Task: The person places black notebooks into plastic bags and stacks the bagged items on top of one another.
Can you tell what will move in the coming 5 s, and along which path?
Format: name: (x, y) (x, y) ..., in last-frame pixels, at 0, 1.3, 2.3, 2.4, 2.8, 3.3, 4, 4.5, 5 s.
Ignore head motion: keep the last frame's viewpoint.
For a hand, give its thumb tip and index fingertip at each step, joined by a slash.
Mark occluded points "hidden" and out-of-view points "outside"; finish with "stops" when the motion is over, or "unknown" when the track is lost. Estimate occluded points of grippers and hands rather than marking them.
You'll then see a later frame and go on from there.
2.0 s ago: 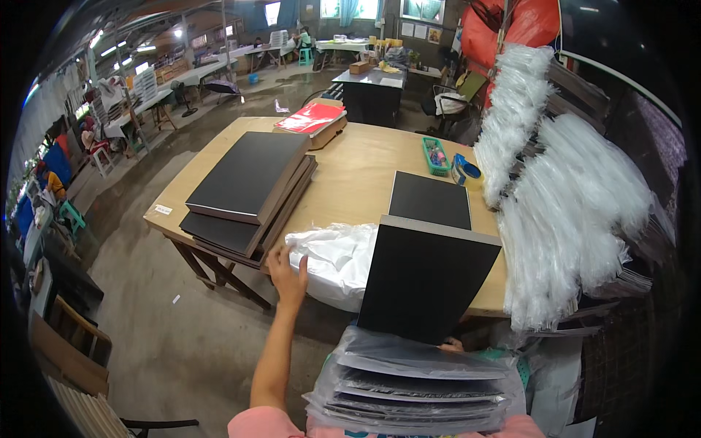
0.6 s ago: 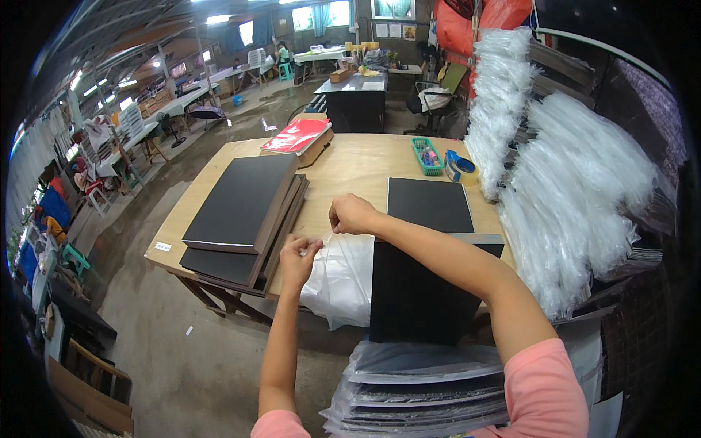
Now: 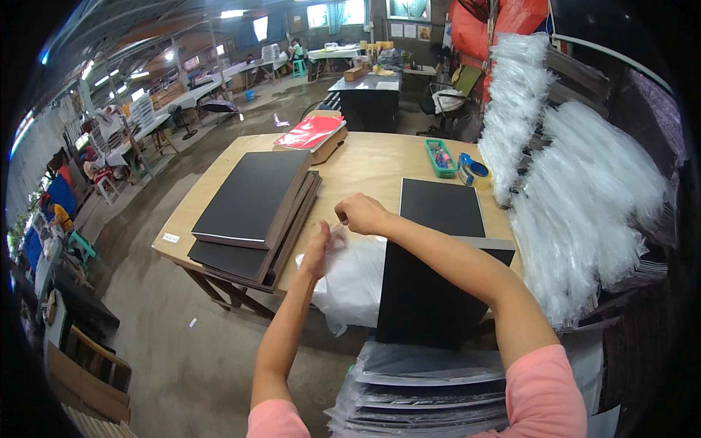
clear plastic bag: (348, 280) (441, 346) (447, 312) (449, 312) (449, 291) (451, 313) (441, 352) (448, 356) (435, 377)
black and white notebook board: (429, 299) (429, 299) (429, 299) (429, 299) (447, 304) (445, 329) (439, 352) (449, 357) (435, 377)
stack of bagged notebook boards: (422, 396) (422, 396) (422, 396) (422, 396) (422, 396) (422, 396) (422, 396) (451, 401) (441, 415)
left hand: (327, 226)/(339, 241) (387, 341)/(403, 324) (384, 306)/(390, 306) (382, 295)/(395, 285) (374, 278)/(403, 254) (390, 300)/(388, 308) (358, 344)/(360, 343) (374, 429)/(383, 346) (384, 396)/(388, 388)
right hand: (345, 221)/(343, 220) (507, 370)/(486, 376) (527, 292)/(523, 281) (533, 298)/(528, 282) (515, 278)/(514, 252) (521, 301)/(512, 300) (483, 345)/(480, 338) (486, 348)/(485, 342) (481, 386)/(476, 378)

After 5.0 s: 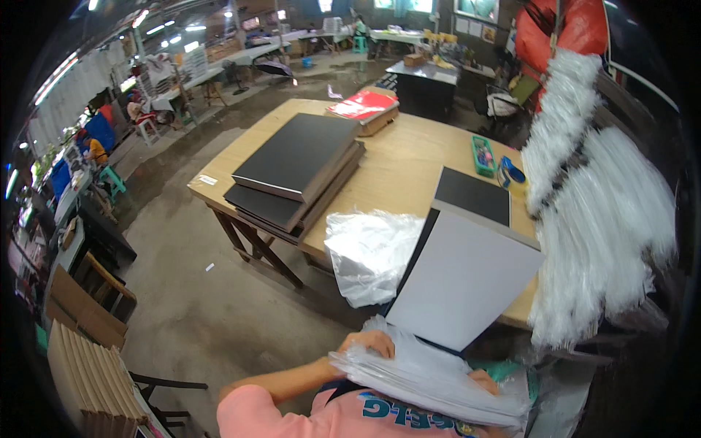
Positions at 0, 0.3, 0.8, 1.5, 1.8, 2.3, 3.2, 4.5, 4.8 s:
clear plastic bag: (429, 361) (412, 373) (409, 369) (409, 369) (409, 369) (409, 369) (409, 369) hidden hidden
black and white notebook board: (429, 361) (412, 373) (409, 369) (409, 369) (409, 369) (409, 369) (409, 369) hidden hidden
clear plastic bag: hidden (373, 254) (376, 255) (367, 257) (370, 262) (370, 308) (449, 303) (415, 369) (414, 371)
black and white notebook board: (462, 280) (462, 280) (462, 280) (462, 280) (462, 280) (462, 280) (462, 280) (421, 371) (417, 371)
stack of bagged notebook boards: (427, 387) (398, 407) stops
left hand: (377, 364)/(384, 358) (369, 331)/(373, 321) (349, 230)/(346, 222) (360, 213)/(347, 185) (363, 215)/(358, 198) (326, 253)/(349, 274) (396, 279)/(405, 263) (348, 290)/(346, 291) (336, 224)/(327, 221)
right hand: (468, 387)/(466, 377) (452, 367)/(450, 352) (429, 307)/(422, 286) (370, 210)/(372, 208) (378, 207)/(376, 202) (403, 314)/(398, 320) (517, 322)/(517, 315) (459, 351)/(458, 353) (462, 350)/(474, 345)

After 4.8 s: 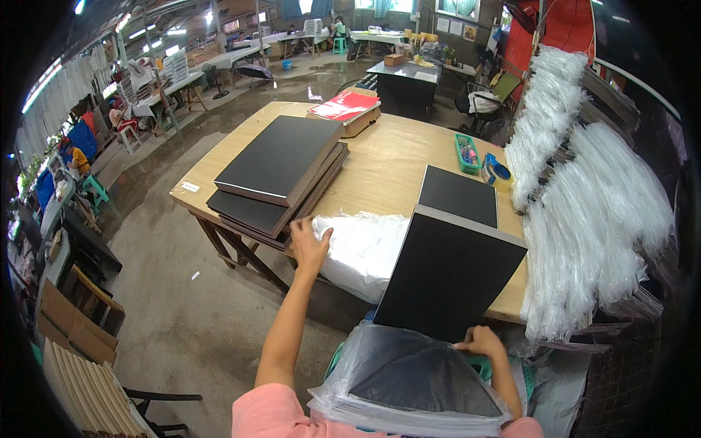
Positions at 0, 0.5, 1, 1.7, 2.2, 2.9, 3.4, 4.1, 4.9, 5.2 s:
black and white notebook board: (414, 372) (413, 349) stops
clear plastic bag: (357, 254) (361, 258) (361, 255) (359, 254) (358, 255) (390, 314) (476, 323) (454, 291) (446, 333) (426, 357)
black and white notebook board: (447, 278) (447, 278) (447, 278) (447, 278) (447, 278) (447, 278) (447, 278) (447, 278) (447, 332) (428, 358)
left hand: (323, 229)/(314, 225) (350, 219)/(345, 211) (352, 224)/(347, 205) (347, 214)/(341, 196) (340, 213)/(341, 218) (308, 276)/(317, 294) (376, 326)/(398, 317) (390, 270)/(383, 268) (373, 310)/(374, 315) (362, 308)/(362, 311)
right hand: (456, 348)/(468, 342) (364, 218)/(359, 207) (366, 203)/(366, 201) (360, 202)/(360, 194) (361, 205)/(360, 201) (483, 354)/(474, 351) (485, 318)/(472, 334) (522, 322)/(515, 323) (490, 341)/(483, 341) (461, 353)/(458, 356)

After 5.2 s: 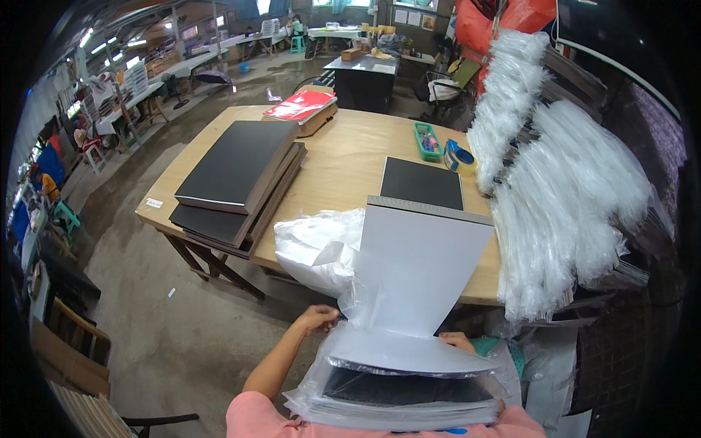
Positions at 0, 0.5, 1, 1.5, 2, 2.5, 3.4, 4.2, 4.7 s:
clear plastic bag: (320, 252) (326, 256) (329, 255) (328, 260) (328, 255) (362, 300) (423, 287) (414, 318) (398, 355)
black and white notebook board: (418, 269) (418, 269) (418, 269) (418, 269) (418, 269) (418, 269) (418, 269) (416, 317) (402, 356)
left hand: (335, 308)/(335, 311) (297, 244)/(335, 255) (300, 221)/(291, 224) (301, 220)/(289, 214) (307, 223)/(303, 216) (296, 297)/(312, 308) (354, 265)/(358, 256) (338, 301)/(342, 304) (292, 255)/(287, 250)
right hand: (442, 341)/(439, 344) (447, 335)/(444, 332) (434, 331)/(432, 316) (316, 216)/(313, 211) (316, 206)/(314, 201) (460, 346)/(441, 349) (495, 308)/(486, 309) (468, 327)/(461, 327) (437, 336)/(443, 335)

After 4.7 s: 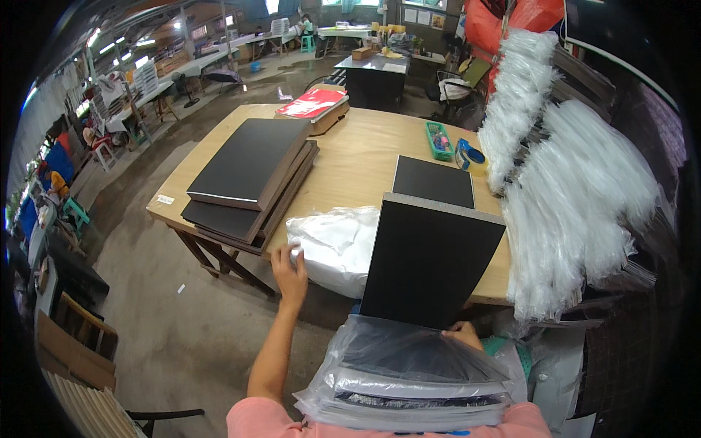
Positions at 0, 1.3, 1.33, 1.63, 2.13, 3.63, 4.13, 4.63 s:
clear plastic bag: (333, 250) (334, 249) (336, 252) (329, 290) (399, 320) (440, 284) (424, 326) (421, 340)
black and white notebook board: (427, 265) (427, 265) (427, 265) (427, 265) (427, 265) (429, 301) (422, 328) (421, 340)
left hand: (301, 252)/(296, 247) (330, 228)/(335, 241) (340, 242)/(340, 257) (262, 272)/(285, 279) (282, 243)/(338, 247) (377, 251)/(381, 258) (353, 284)/(355, 295) (353, 307)/(344, 314)
right hand: (444, 334)/(450, 333) (328, 201)/(328, 198) (326, 206)/(327, 203) (431, 333)/(426, 332) (504, 366)/(475, 379) (507, 279)/(499, 285) (468, 338)/(462, 338) (447, 332)/(447, 332)

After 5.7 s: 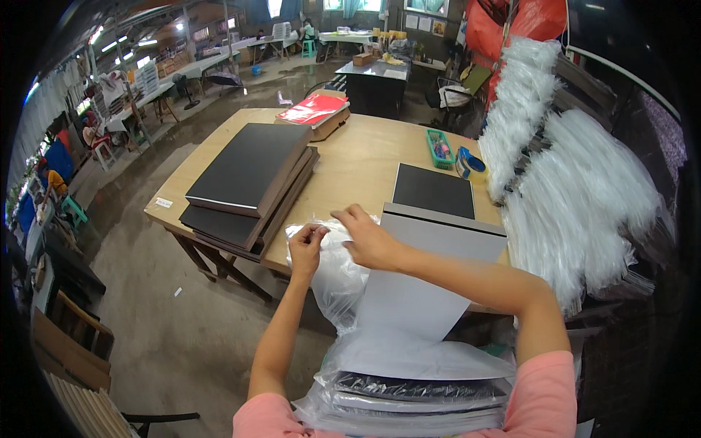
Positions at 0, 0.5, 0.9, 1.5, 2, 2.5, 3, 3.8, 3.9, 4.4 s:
clear plastic bag: (337, 272) (338, 272) (336, 290) (394, 317) (436, 273) (425, 330) (421, 349) stops
black and white notebook board: (422, 287) (422, 287) (422, 287) (422, 287) (428, 291) (422, 331) (421, 349) stops
left hand: (324, 228)/(325, 232) (307, 228)/(317, 242) (320, 301)/(330, 301) (294, 292)/(323, 289) (375, 263)/(383, 247) (349, 318)/(352, 320) (299, 247)/(296, 245) (332, 218)/(317, 214) (323, 221)/(309, 211) (332, 230)/(342, 241)
right hand: (346, 242)/(334, 220) (310, 239)/(323, 227) (320, 275)/(323, 272) (489, 354)/(470, 355) (512, 263)/(508, 254) (468, 337)/(465, 340) (444, 340)/(444, 342) (343, 225)/(335, 210) (339, 221)/(336, 214) (332, 210)/(328, 208)

